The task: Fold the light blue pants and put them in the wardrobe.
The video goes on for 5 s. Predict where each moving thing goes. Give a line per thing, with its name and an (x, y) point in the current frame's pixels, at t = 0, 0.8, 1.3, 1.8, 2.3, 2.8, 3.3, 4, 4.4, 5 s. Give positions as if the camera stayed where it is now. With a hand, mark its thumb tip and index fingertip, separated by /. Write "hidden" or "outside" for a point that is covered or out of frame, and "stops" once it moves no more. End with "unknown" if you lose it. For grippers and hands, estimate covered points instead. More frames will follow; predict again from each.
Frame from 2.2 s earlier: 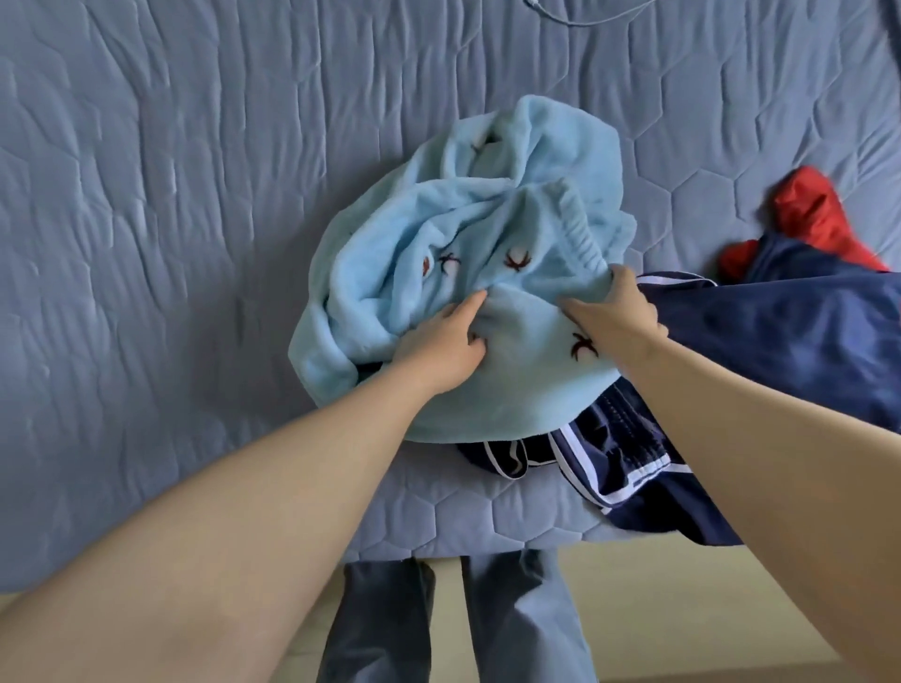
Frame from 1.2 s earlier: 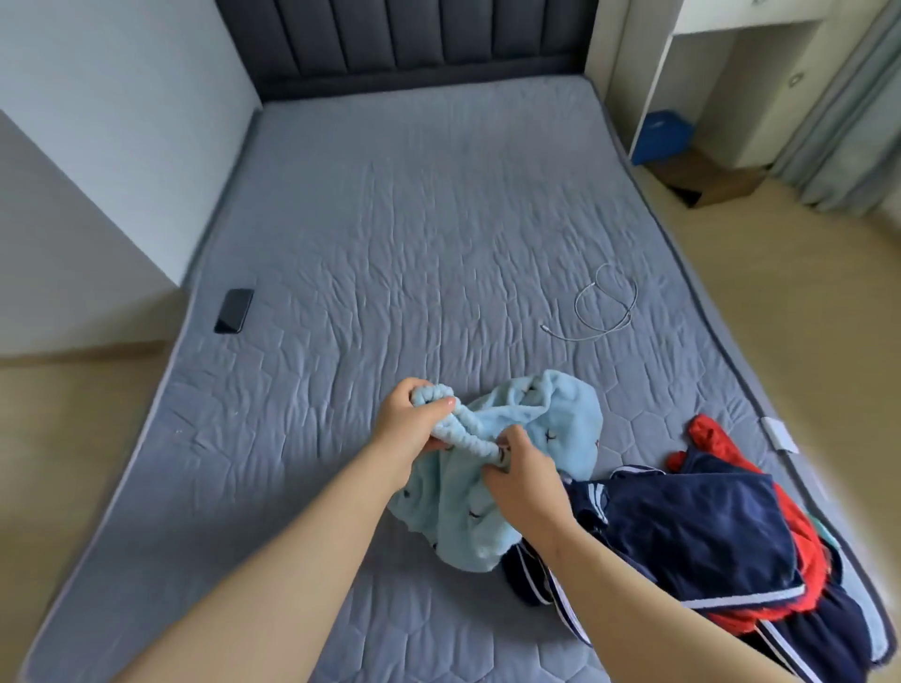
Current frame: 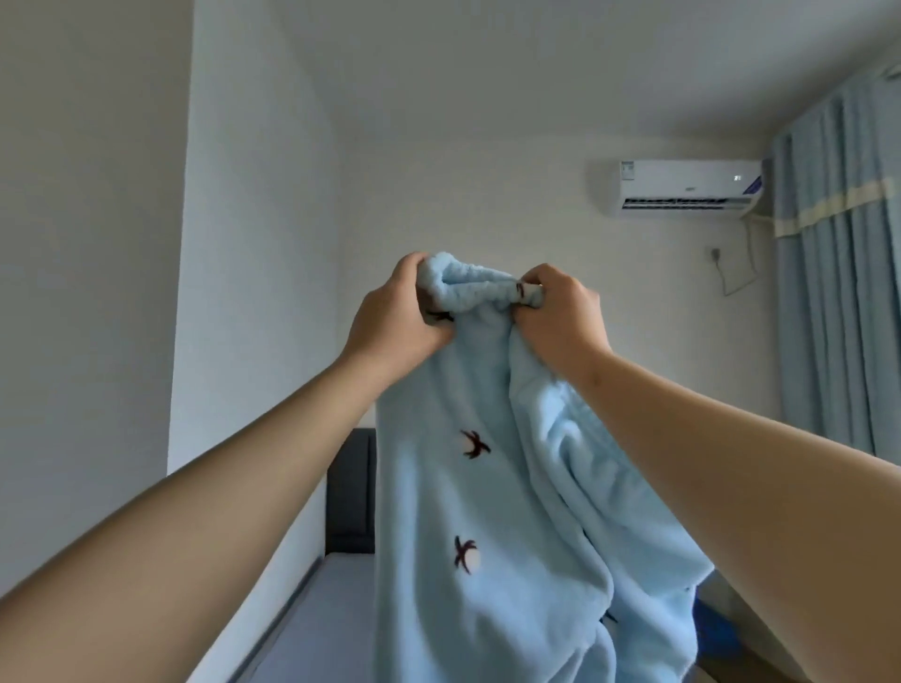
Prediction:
light blue fleece pants: (514, 507) (490, 513) (450, 483) (441, 525) (454, 551) (440, 575) (456, 635) (404, 634) (346, 610) (256, 624)
left hand: (453, 317)/(434, 260) (459, 373)/(464, 339) (406, 241)/(412, 249) (406, 354)/(405, 371) (335, 402)/(358, 377) (321, 383)/(311, 391) (401, 454)/(414, 446) (388, 446)/(395, 414) (306, 423)/(314, 395) (227, 434)/(246, 399)
right hand: (525, 301)/(510, 290) (465, 324)/(468, 308) (473, 424)/(476, 417) (532, 414)/(538, 416) (569, 445)/(575, 423) (562, 462)/(555, 462) (505, 465)/(502, 456) (439, 466)/(430, 432) (421, 457)/(424, 454) (315, 516)/(331, 499)

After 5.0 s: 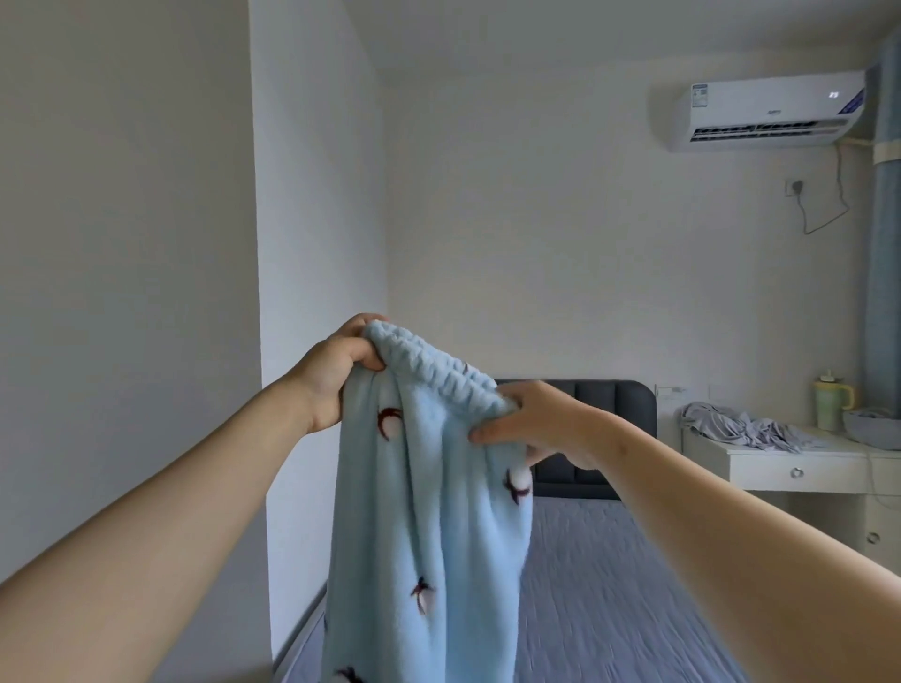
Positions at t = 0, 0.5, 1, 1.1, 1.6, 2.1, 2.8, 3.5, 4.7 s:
light blue fleece pants: (427, 521) (461, 557) (459, 593) (449, 570) (404, 425) outside outside outside outside
left hand: (376, 366)/(394, 334) (365, 420)/(383, 386) (396, 491)/(396, 485) (395, 462)/(397, 450) (340, 294)/(330, 280) (291, 554)/(310, 532) outside outside outside
right hand: (464, 437)/(474, 423) (496, 391)/(492, 383) (491, 497)/(495, 496) (483, 458)/(486, 458) (450, 317)/(459, 300) (447, 573)/(466, 547) outside outside outside

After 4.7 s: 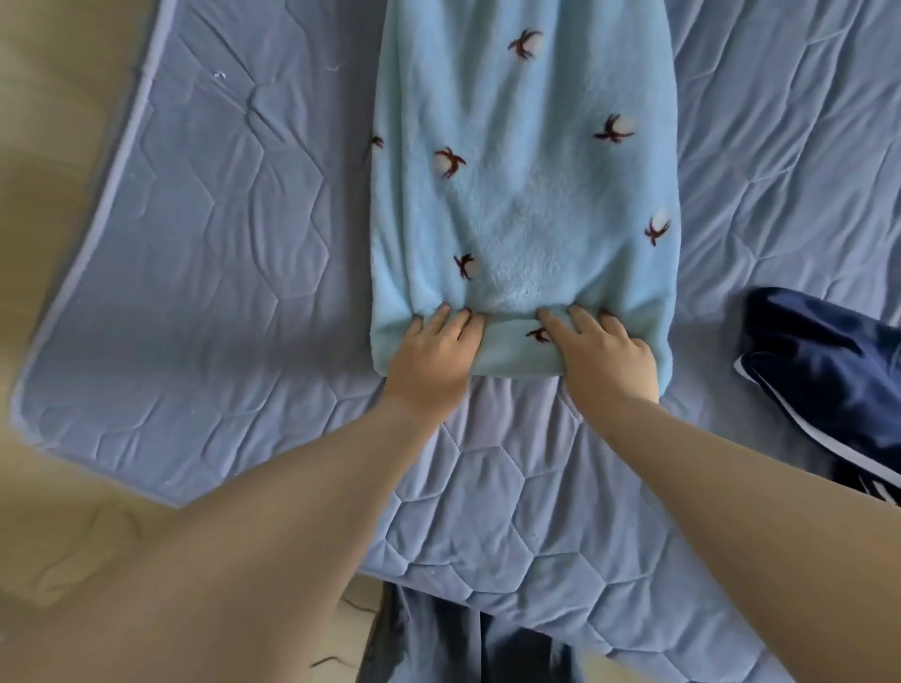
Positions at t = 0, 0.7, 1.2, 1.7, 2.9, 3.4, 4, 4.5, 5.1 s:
light blue fleece pants: (524, 183) (523, 505) (556, 501) (562, 351) (514, 440) (350, 534) hidden hidden hidden
left hand: (447, 350)/(462, 327) outside (454, 546)/(434, 512) (522, 347)/(525, 248) (442, 409)/(424, 334) (82, 547)/(130, 388) unknown
right hand: (568, 353)/(543, 297) outside (727, 580)/(668, 551) (618, 338)/(642, 239) (596, 421)/(616, 387) (494, 402)/(504, 331) unknown

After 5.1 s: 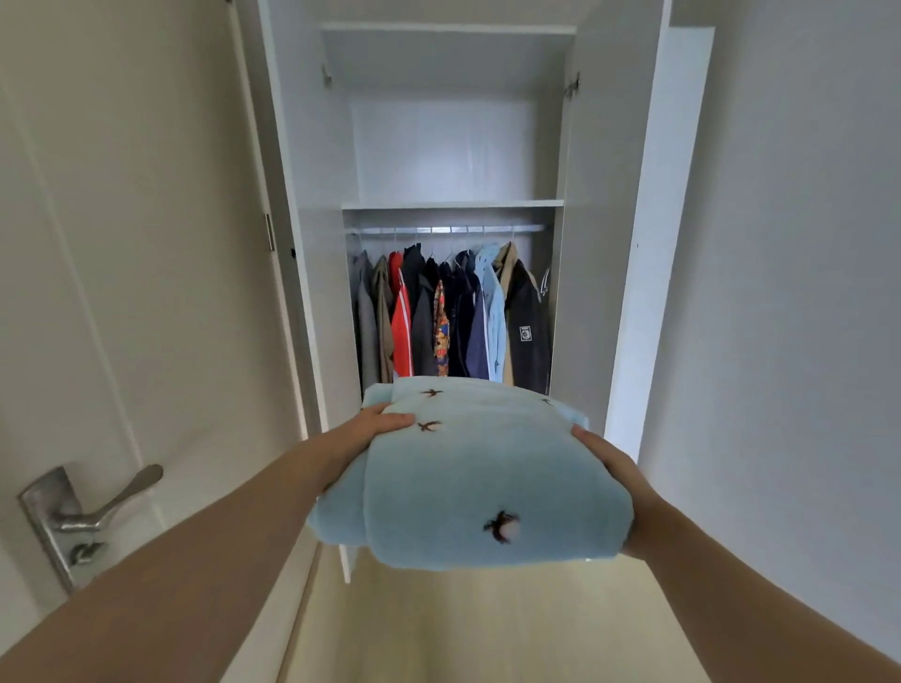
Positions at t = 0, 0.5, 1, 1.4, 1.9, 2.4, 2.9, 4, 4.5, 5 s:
light blue fleece pants: (476, 472) (469, 324) (429, 240) (432, 193) (429, 151) (394, 139) (413, 176) (396, 183) (380, 184) (380, 182)
left hand: (418, 411)/(418, 407) (430, 289)/(432, 301) (399, 217)/(400, 230) (396, 170)/(403, 179) (392, 124)/(397, 129) (368, 113)/(367, 110) (388, 154)/(395, 163) (387, 169)/(386, 168) (369, 172)/(368, 171) (371, 171)/(371, 168)
right hand: (567, 427)/(543, 442) (536, 296)/(518, 305) (477, 214)/(466, 223) (472, 163)/(460, 175) (460, 123)/(452, 123) (426, 128)/(421, 122) (442, 169)/(438, 172) (413, 166)/(410, 168) (393, 170)/(394, 171) (399, 166)/(398, 157)

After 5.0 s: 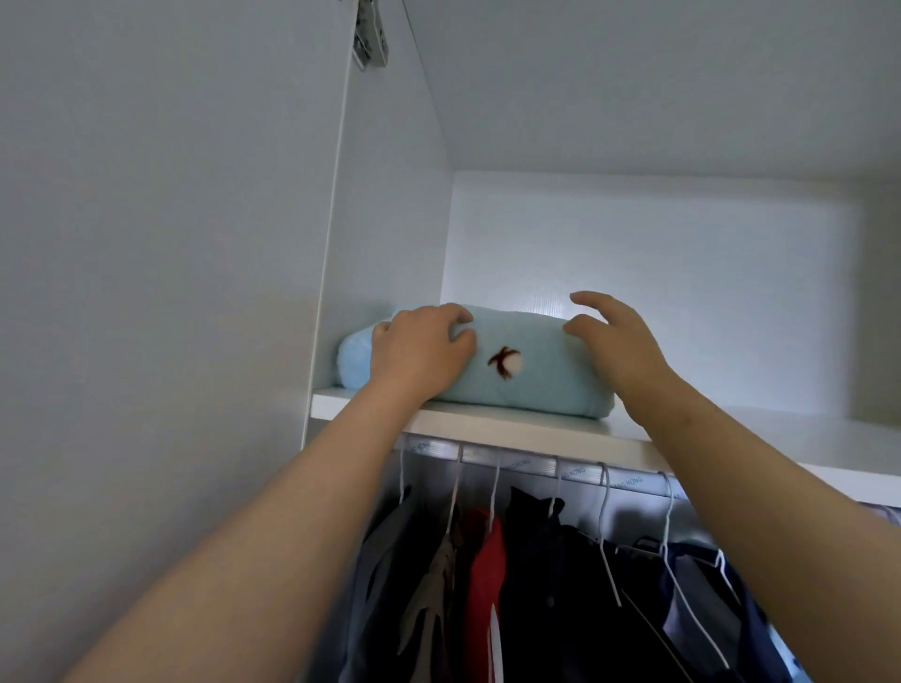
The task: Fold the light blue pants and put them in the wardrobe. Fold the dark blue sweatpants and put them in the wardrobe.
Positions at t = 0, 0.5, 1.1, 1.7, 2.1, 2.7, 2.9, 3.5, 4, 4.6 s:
light blue fleece pants: (490, 362) (467, 359) hidden hidden hidden hidden hidden hidden hidden hidden
left hand: (465, 320)/(468, 309) (674, 384)/(697, 377) unknown
right hand: (568, 314)/(563, 286) (731, 413)/(728, 369) unknown

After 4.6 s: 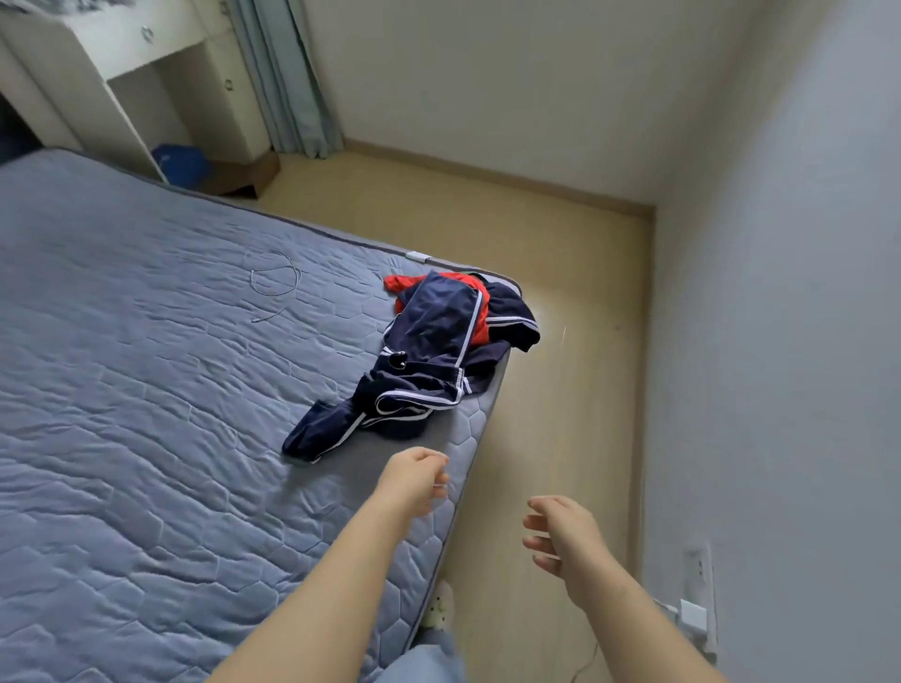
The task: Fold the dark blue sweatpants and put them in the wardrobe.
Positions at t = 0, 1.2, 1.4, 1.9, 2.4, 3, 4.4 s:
dark blue sweatpants with white stripes: (412, 363) (412, 363) (412, 363) (413, 356) (409, 367) (409, 307) (314, 220)
left hand: (442, 455)/(452, 459) (437, 358)/(432, 358) (459, 368)/(425, 361) (453, 391)/(423, 372) (440, 401)/(438, 394) (367, 331)/(373, 322) (186, 69)/(192, 48)
right hand: (531, 505)/(526, 505) (470, 331)/(468, 334) (474, 348)/(470, 346) (464, 355)/(461, 355) (476, 368)/(472, 369) (415, 333)/(389, 321) (305, 158)/(313, 162)

